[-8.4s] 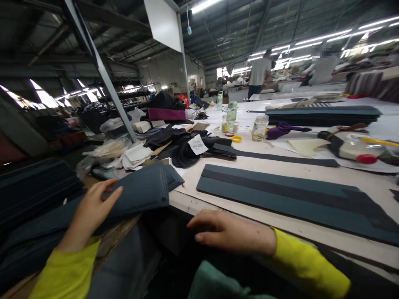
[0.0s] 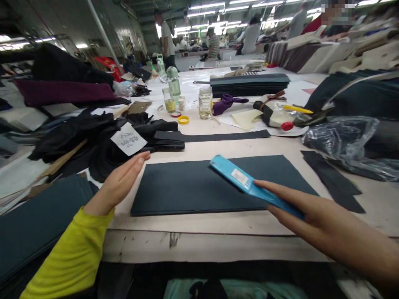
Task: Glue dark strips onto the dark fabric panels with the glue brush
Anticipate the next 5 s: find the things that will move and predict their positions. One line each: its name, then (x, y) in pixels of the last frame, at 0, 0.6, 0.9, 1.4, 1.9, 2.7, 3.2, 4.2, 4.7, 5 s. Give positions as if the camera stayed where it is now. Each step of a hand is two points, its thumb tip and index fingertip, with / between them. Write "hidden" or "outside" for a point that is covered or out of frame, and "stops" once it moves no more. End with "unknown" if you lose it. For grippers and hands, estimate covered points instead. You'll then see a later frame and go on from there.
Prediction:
blue cleaning brush: hidden (156, 237) (140, 275) (266, 169) outside outside stops
yellow glue brush: (296, 109) (296, 109) (296, 109) (296, 109) (296, 109) (296, 109) (296, 109) (318, 78) outside (353, 148)
left hand: (146, 162)/(150, 154) (170, 153)/(171, 158) (170, 156)/(171, 158) (181, 183)/(180, 168) (214, 177)/(206, 160) (248, 170)/(241, 157) (253, 175)/(250, 163) (255, 174)/(251, 162) (269, 181)/(265, 166) (281, 188)/(278, 175)

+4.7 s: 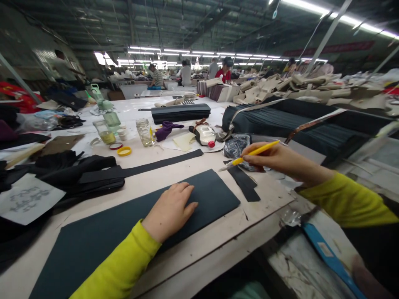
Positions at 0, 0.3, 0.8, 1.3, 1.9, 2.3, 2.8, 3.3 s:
yellow glue brush: (251, 154) (234, 164) (266, 188) (269, 186) (290, 190) (297, 210) (268, 209) (256, 200)
short black strip: (243, 181) (243, 181) (243, 181) (243, 181) (245, 178) (241, 186) (226, 191) (220, 185)
left hand: (197, 203)/(194, 188) (209, 205)/(208, 192) (209, 205)/(207, 191) (209, 205)/(207, 191) (236, 189)/(233, 195) (242, 186)/(239, 187) (222, 185)/(219, 181) (214, 179)/(211, 170)
right hand: (243, 159)/(240, 158) (228, 167)/(227, 168) (260, 188)/(258, 191) (261, 187)/(256, 185) (266, 189)/(263, 188) (267, 207)/(256, 196) (249, 209)/(241, 209) (238, 200)/(236, 203)

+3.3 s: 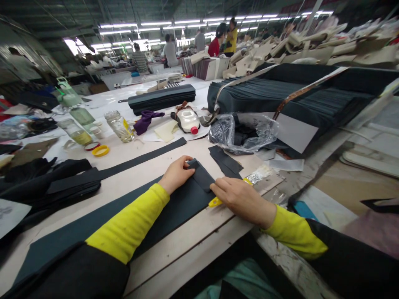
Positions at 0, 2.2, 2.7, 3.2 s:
yellow glue brush: (237, 189) (187, 101) hidden hidden
right hand: (218, 191)/(216, 194) (182, 102)/(188, 106) unknown

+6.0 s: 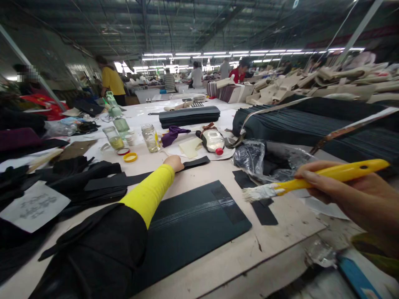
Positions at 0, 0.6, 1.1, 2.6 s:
yellow glue brush: (315, 179) (249, 171) (260, 174) (274, 216)
long black strip: (156, 172) (168, 191) (183, 204) (162, 199)
right hand: (304, 176)/(297, 175) (218, 174)/(217, 166) (227, 175)/(224, 175) (239, 217)/(239, 212)

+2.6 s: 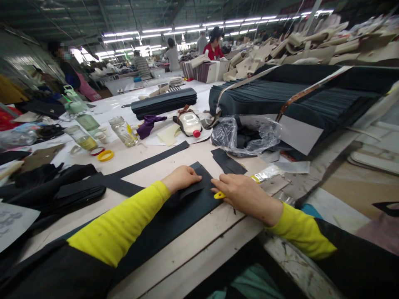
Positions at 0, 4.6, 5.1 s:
yellow glue brush: (243, 184) (247, 286) (288, 219)
long black strip: (137, 190) (109, 248) (109, 248)
dark teal fabric panel: hidden outside (199, 286)
left hand: (203, 178)/(195, 183) outside unknown
right hand: (214, 191)/(215, 186) outside (252, 213)/(266, 221)

